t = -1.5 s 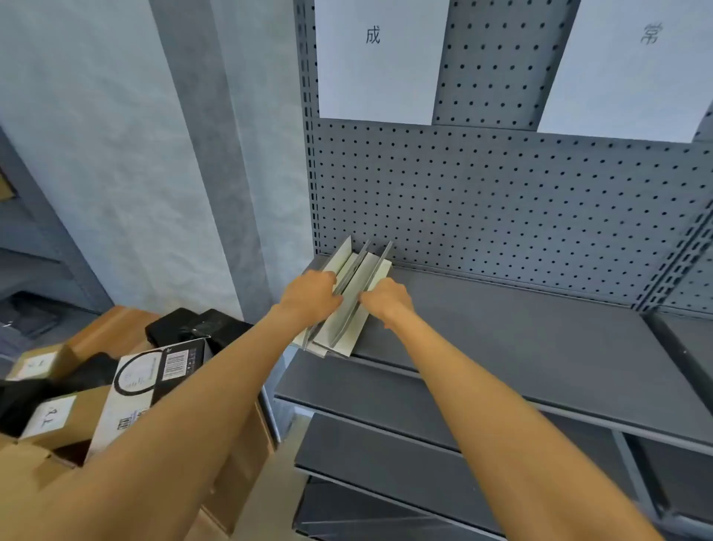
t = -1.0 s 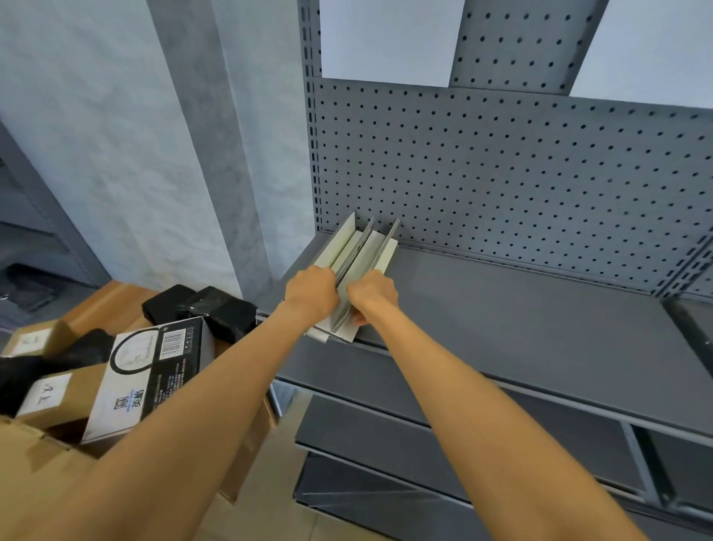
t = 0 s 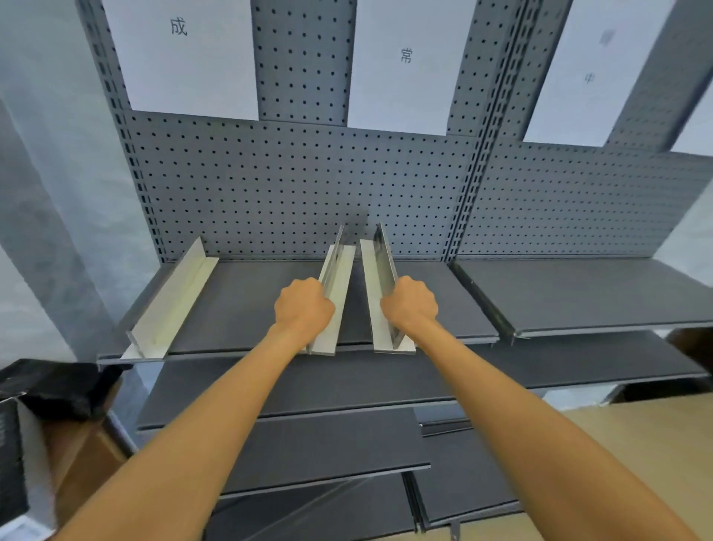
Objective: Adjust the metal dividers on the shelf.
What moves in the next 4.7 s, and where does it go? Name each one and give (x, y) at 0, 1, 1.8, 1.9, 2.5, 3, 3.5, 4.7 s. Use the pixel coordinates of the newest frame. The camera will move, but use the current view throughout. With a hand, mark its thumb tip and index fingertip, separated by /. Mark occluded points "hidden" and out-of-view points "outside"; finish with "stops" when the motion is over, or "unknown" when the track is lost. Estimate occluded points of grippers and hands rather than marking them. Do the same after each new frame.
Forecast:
cream metal shelf divider: (332, 290) (451, 285) (491, 287) (494, 287) (492, 291) (491, 290) (487, 291) (486, 295)
cream metal shelf divider: (384, 290) (567, 288) (611, 282) (619, 280) (626, 282) (630, 281) (629, 284) outside
left hand: (312, 302)/(315, 308) (446, 296)/(455, 299) (494, 295)/(504, 297) (497, 296)/(508, 298) (495, 305)/(506, 306) (495, 303)/(507, 303) (496, 295)/(502, 302) (587, 293)/(574, 291)
right hand: (395, 299)/(397, 303) (536, 297)/(542, 298) (574, 289)/(583, 291) (580, 288)/(589, 290) (587, 289)/(591, 292) (592, 292)/(601, 292) (590, 293)/(598, 296) (694, 298)/(698, 299)

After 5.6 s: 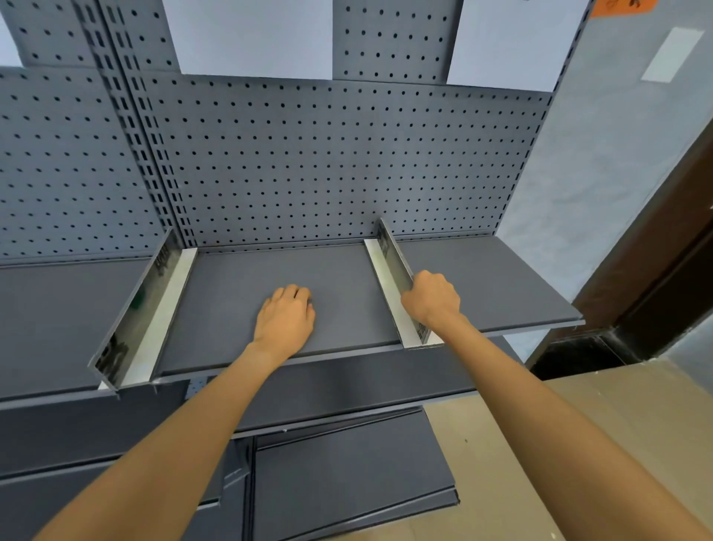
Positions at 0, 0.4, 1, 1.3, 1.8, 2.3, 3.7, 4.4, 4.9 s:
cream metal shelf divider: (399, 286) (397, 285) (401, 285) (403, 283) (403, 255) stops
left hand: (307, 300)/(305, 296) (307, 300)/(305, 295) (307, 300)/(305, 295) (307, 300)/(305, 295) (290, 277)/(286, 260) (142, 255)/(139, 232) outside outside outside
right hand: (416, 294)/(418, 297) (416, 294)/(415, 296) (413, 289)/(418, 294) (414, 293)/(416, 296) (403, 264)/(406, 241) (295, 263)/(288, 241) outside outside outside

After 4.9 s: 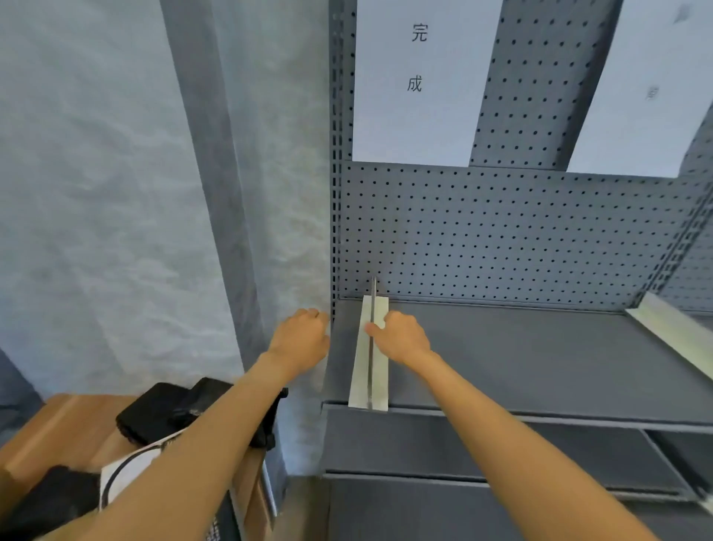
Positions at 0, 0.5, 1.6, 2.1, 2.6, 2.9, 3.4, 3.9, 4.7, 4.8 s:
cream metal shelf divider: (370, 348) (375, 344) (513, 356) (505, 353) (508, 353) (507, 354) (508, 355) (518, 360) stops
left hand: (322, 329)/(321, 317) (332, 340)/(331, 327) (425, 354)/(421, 342) (424, 355)/(421, 343) (424, 354)/(421, 345) (424, 354)/(421, 345) (425, 355)/(420, 344) (425, 357)/(419, 341) (249, 426)/(239, 390) (195, 475)/(192, 429)
right hand: (367, 322)/(384, 334) (371, 354)/(373, 353) (534, 369)/(534, 368) (528, 368)/(531, 368) (524, 364)/(528, 364) (523, 364)/(525, 362) (523, 366)/(521, 366) (514, 342)/(530, 344) (390, 379)/(379, 336) (364, 409)/(349, 367)

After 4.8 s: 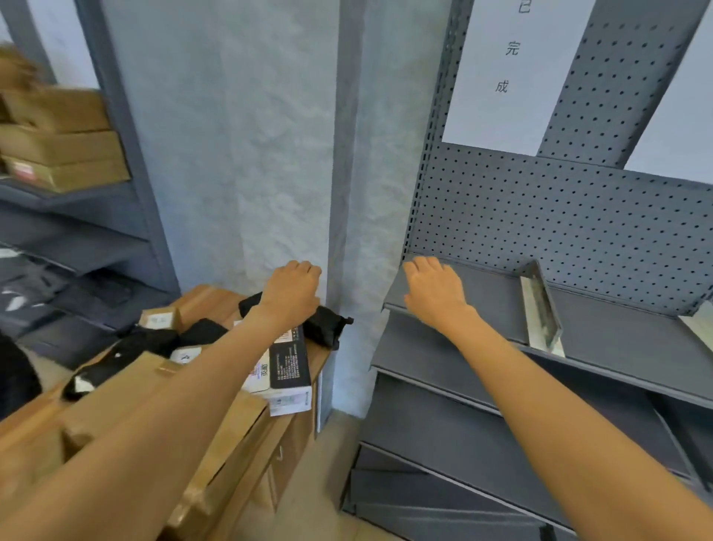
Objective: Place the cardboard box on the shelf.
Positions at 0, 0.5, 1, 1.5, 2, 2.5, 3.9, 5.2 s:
flat cardboard box with shipping label: (139, 407) (139, 407) (139, 407) (180, 410) (178, 410) (179, 351) (223, 279) (186, 163)
left hand: (314, 291)/(315, 271) (134, 369)/(133, 347) (77, 428)/(74, 407) (163, 437)/(115, 448) (187, 436)/(138, 455) (171, 372)/(109, 372) (146, 238)/(125, 203) (154, 228)/(134, 237)
right hand: (414, 285)/(409, 262) (270, 327)/(264, 306) (220, 353)/(208, 335) (219, 398)/(223, 377) (215, 406)/(216, 400) (207, 341)/(214, 342) (216, 252)/(210, 225) (243, 194)/(248, 191)

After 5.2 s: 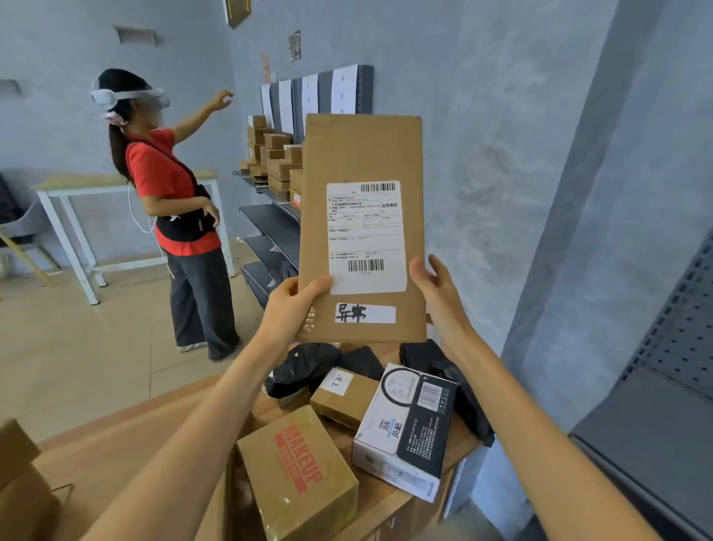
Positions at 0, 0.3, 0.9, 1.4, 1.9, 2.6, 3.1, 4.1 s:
flat cardboard box with shipping label: (363, 229) (380, 240) (457, 223) (635, 282) hidden hidden hidden outside
left hand: (329, 277)/(317, 279) (345, 286)/(334, 285) (394, 259)/(400, 270) (518, 310)/(521, 325) outside unknown
right hand: (412, 262)/(425, 253) (424, 270)/(422, 268) (498, 272)/(488, 275) outside/(689, 379) unknown

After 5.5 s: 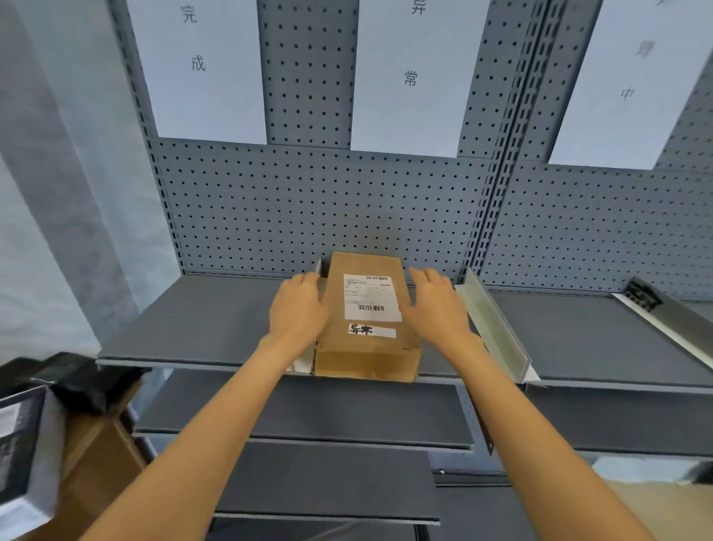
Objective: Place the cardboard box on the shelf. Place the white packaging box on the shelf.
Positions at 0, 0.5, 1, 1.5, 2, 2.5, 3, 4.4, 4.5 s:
white and black packaging box: (25, 457) (25, 457) (25, 457) (25, 457) (25, 457) (25, 457) outside outside outside
left hand: (323, 290)/(317, 276) (206, 406)/(194, 383) outside outside outside outside outside outside outside
right hand: (404, 297)/(412, 274) (343, 365)/(338, 331) outside outside outside outside outside/(11, 462) outside outside

